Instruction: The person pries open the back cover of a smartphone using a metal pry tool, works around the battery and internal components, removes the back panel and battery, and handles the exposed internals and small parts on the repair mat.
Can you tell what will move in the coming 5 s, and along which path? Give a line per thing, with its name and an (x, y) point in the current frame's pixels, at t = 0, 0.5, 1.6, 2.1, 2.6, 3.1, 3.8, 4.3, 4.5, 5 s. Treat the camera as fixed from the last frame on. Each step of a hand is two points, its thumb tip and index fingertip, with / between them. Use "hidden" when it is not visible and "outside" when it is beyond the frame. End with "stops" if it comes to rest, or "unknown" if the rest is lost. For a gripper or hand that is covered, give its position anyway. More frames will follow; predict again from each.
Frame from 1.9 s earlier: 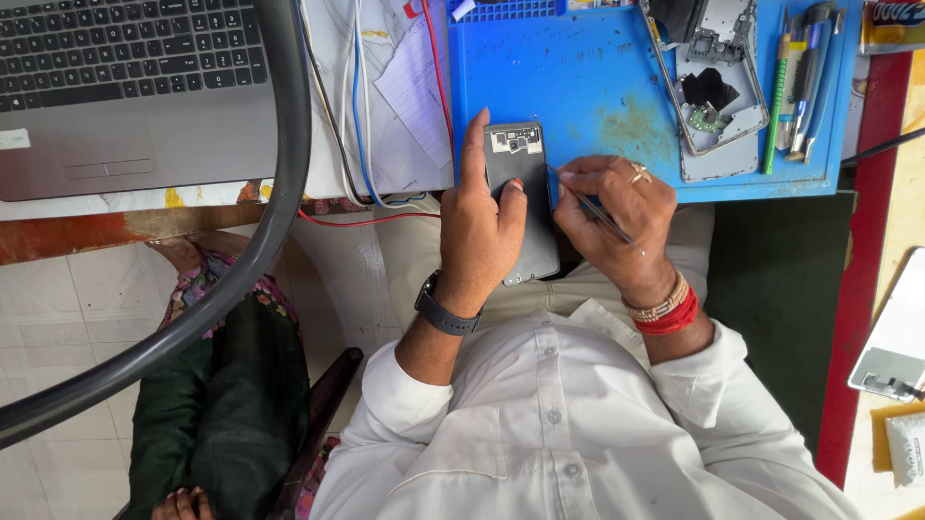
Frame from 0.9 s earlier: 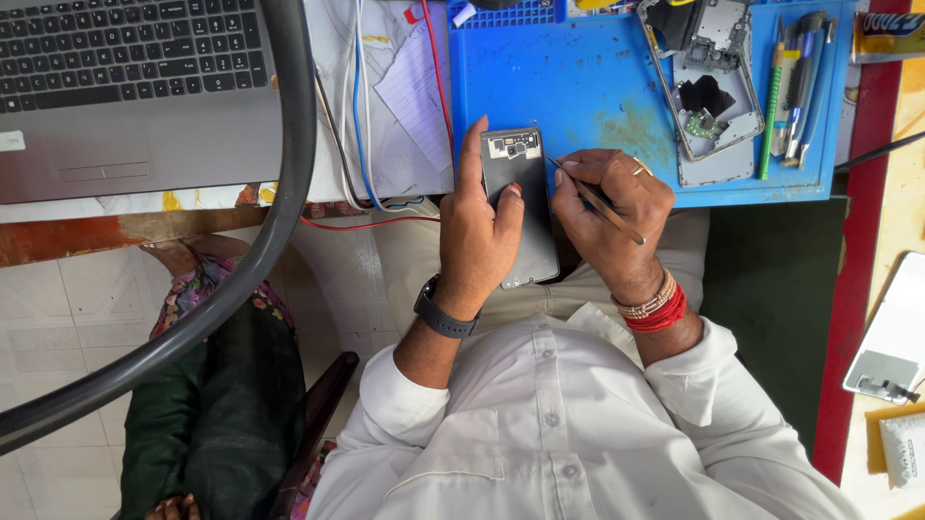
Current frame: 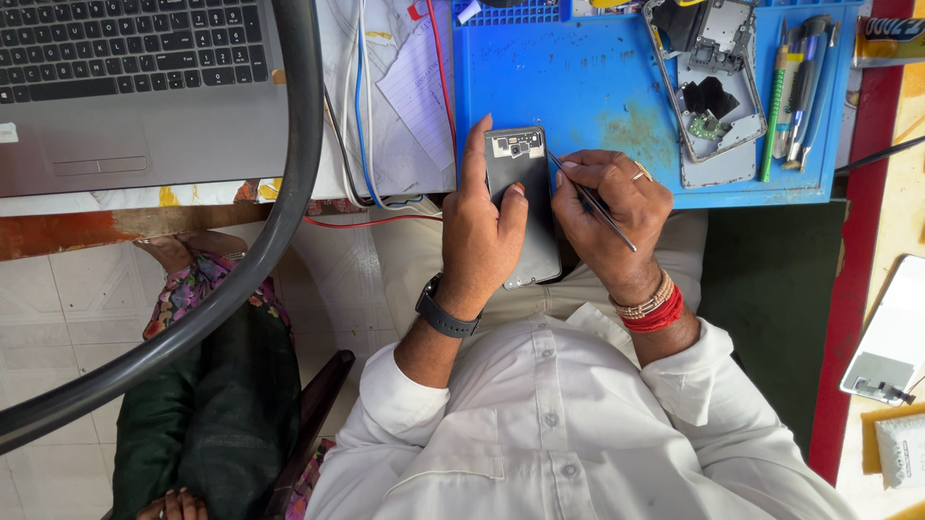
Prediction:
dark gray opened smartphone: (525, 207) (525, 207) (523, 207) (522, 206) (522, 205) (522, 205) (522, 205) (558, 239) (568, 244) (505, 196)
metal tweezers (pry tool): (596, 204) (596, 213) (602, 216) (594, 256) (573, 225) (612, 257) (636, 293) (675, 237) (682, 236) (643, 260)
left hand: (514, 187)/(480, 116) (514, 188)/(480, 115) (512, 186)/(475, 113) (512, 188)/(476, 116) (513, 186)/(478, 113) (511, 190)/(478, 119) (511, 189)/(478, 120) (546, 232)/(520, 153) (549, 240)/(519, 171) (495, 195)/(418, 136)
right hand: (565, 172)/(574, 171) (564, 182)/(577, 181) (564, 185)/(574, 186) (565, 220)/(572, 221) (550, 193)/(557, 188) (574, 220)/(586, 221) (595, 265)/(604, 265) (637, 215)/(620, 235) (594, 248)/(605, 255) (587, 258)/(578, 249)

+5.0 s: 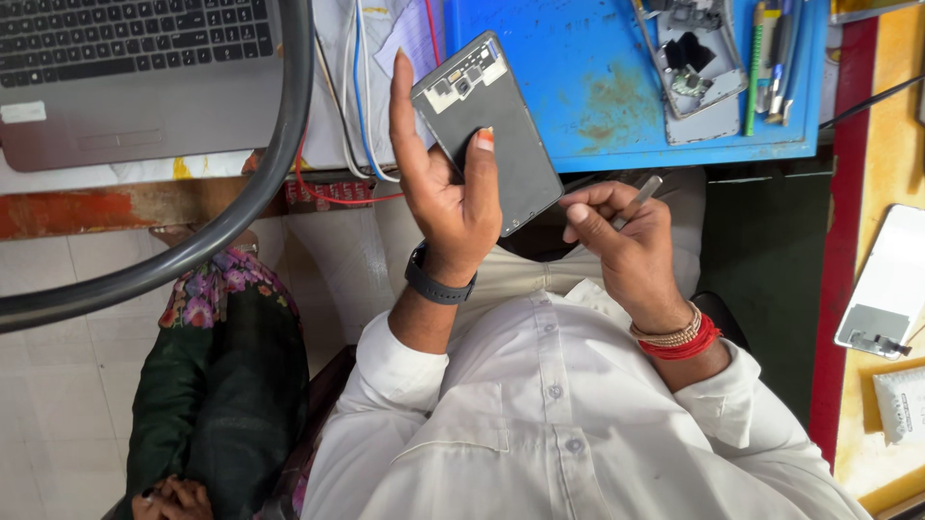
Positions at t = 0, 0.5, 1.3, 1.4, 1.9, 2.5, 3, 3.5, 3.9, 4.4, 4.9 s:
dark gray opened smartphone: (488, 136) (511, 159) (559, 222) (553, 218) (546, 221) (540, 225) (541, 223) (542, 226) (543, 223) (530, 219) (533, 220)
metal tweezers (pry tool): (629, 209) (643, 170) (629, 168) (627, 168) (618, 167) (586, 182) (593, 184) (575, 190) (608, 198) (587, 192) (586, 187)
left hand: (480, 137)/(404, 75) (507, 186)/(407, 99) (526, 182)/(583, 166) (511, 176)/(573, 164) (504, 179)/(573, 172) (501, 182)/(566, 190) (503, 185)/(566, 185) (506, 187)/(568, 189) (500, 185)/(565, 188) (484, 190)/(539, 172) (486, 191)/(538, 176)
right hand: (575, 210)/(567, 204) (601, 164)/(590, 186) (587, 142)/(596, 137) (636, 87)/(621, 104) (567, 163)/(579, 144) (551, 181)/(551, 170) (554, 160)/(563, 159) (540, 173)/(548, 165) (572, 169)/(584, 171) (555, 170)/(566, 167) (549, 168)/(561, 163)

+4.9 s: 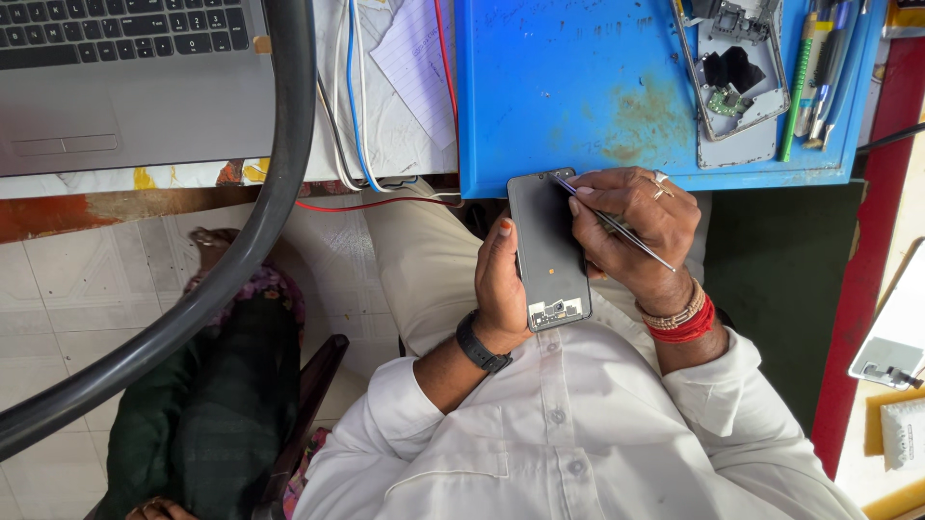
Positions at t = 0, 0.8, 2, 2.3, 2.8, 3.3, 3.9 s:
dark gray opened smartphone: (549, 248) (549, 248) (547, 249) (545, 249) (556, 259) (589, 253) (587, 258)
metal tweezers (pry tool): (616, 224) (625, 224) (627, 217) (630, 217) (703, 216) (724, 270) (740, 293)
left hand: (500, 217)/(555, 198) (500, 218)/(558, 194) (500, 212)/(564, 196) (498, 214)/(563, 191) (514, 246)/(568, 205) (570, 302)/(588, 231) (588, 315)/(592, 240)
right hand: (573, 199)/(590, 197) (587, 197)/(603, 195) (582, 193)/(599, 191) (583, 191)/(603, 191) (670, 188)/(649, 178) (625, 230)/(649, 222) (632, 238)/(649, 249)

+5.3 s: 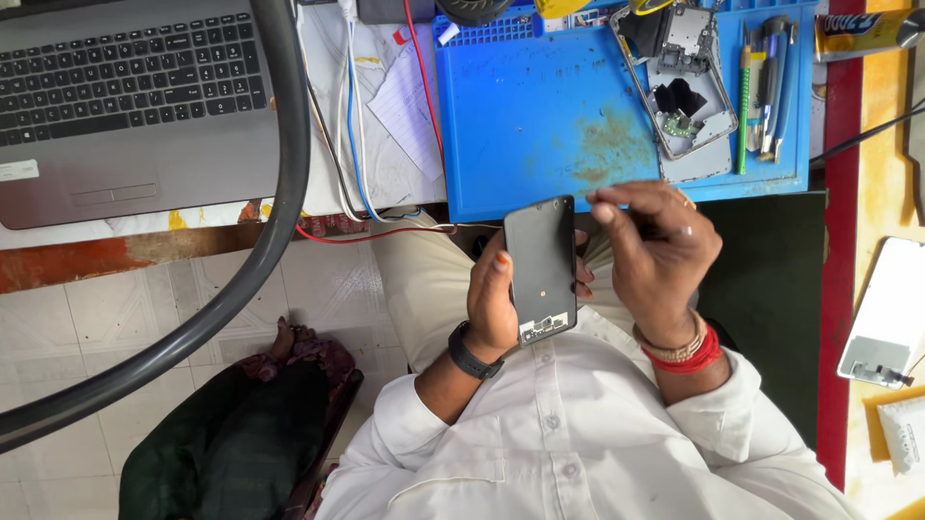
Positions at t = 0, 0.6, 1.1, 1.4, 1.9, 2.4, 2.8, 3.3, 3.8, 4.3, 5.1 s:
dark gray opened smartphone: (542, 270) (550, 273) (549, 276) (551, 269) (538, 270) (539, 270) (538, 269) (537, 270) (540, 269) (539, 270) (549, 294)
metal tweezers (pry tool): (658, 224) (629, 189) (609, 229) (585, 255) (628, 216) (671, 177) (636, 227) (633, 229) (636, 231) (625, 228) (609, 276)
left hand: (496, 251)/(561, 237) (506, 238)/(568, 220) (522, 250)/(565, 229) (540, 252)/(564, 227) (502, 229)/(560, 224) (498, 228)/(562, 222) (498, 227)/(562, 225) (497, 228)/(562, 223) (502, 225)/(560, 225) (501, 225)/(562, 227) (540, 270)/(570, 256)
right hand: (599, 201)/(604, 200) (584, 200)/(574, 201) (588, 207)/(587, 199) (583, 205)/(580, 200) (655, 184)/(650, 203) (624, 184)/(622, 171) (588, 212)/(590, 203) (589, 213)/(596, 206) (584, 209)/(589, 209) (586, 213)/(588, 209) (601, 238)/(585, 236)

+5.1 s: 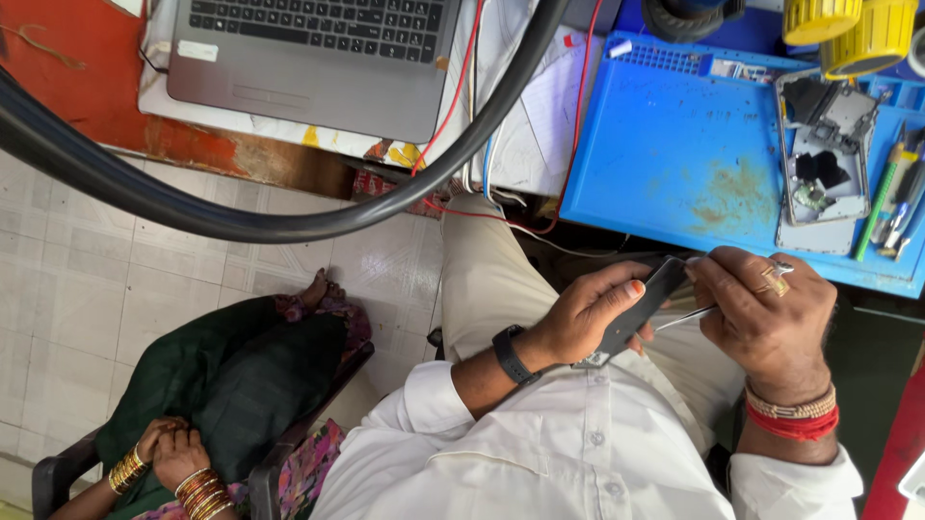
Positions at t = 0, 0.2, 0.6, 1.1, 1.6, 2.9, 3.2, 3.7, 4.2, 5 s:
dark gray opened smartphone: (636, 311) (640, 318) (636, 310) (627, 309) (622, 316) (627, 364) (610, 319) (590, 202) (597, 195) (615, 207)
metal tweezers (pry tool): (708, 309) (710, 323) (765, 348) (748, 322) (750, 344) (770, 333) (744, 303) (670, 296) (688, 281) (807, 232)
left hand: (638, 284)/(666, 282) (643, 296)/(670, 290) (629, 273)/(668, 274) (611, 254)/(664, 276) (609, 260)/(666, 290) (622, 322)/(666, 335) (591, 273)/(647, 281) (541, 182)/(590, 146) (554, 195)/(579, 131) (618, 254)/(570, 168)
right hand: (710, 272)/(699, 263) (710, 281)/(700, 271) (737, 283)/(739, 290) (697, 270)/(704, 257) (686, 289)/(701, 282) (689, 318)/(708, 334) (690, 279)/(699, 286) (615, 288)/(602, 287) (632, 269)/(617, 268) (794, 222)/(772, 205)

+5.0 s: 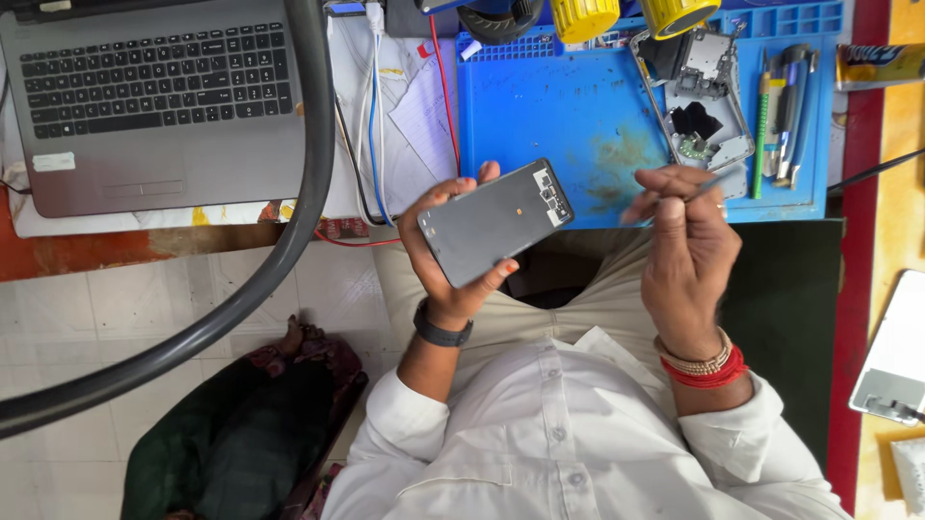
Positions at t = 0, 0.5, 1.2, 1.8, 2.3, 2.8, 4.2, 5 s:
metal tweezers (pry tool): (679, 201) (598, 242) (562, 228) (546, 240) (525, 263) (520, 268) (518, 272) (510, 274)
left hand: (511, 268)/(441, 196) (526, 272)/(450, 243) (522, 270)/(448, 236) (525, 272)/(451, 236) (526, 278)/(455, 239) (524, 278)/(448, 228) (513, 274)/(445, 220) (513, 268)/(458, 228)
right hand: (664, 196)/(644, 180) (554, 217)/(559, 205) (528, 203)/(537, 206) (513, 220)/(523, 224) (492, 250)/(502, 248) (484, 257)/(495, 256) (479, 259)/(487, 255) (475, 263)/(480, 260)

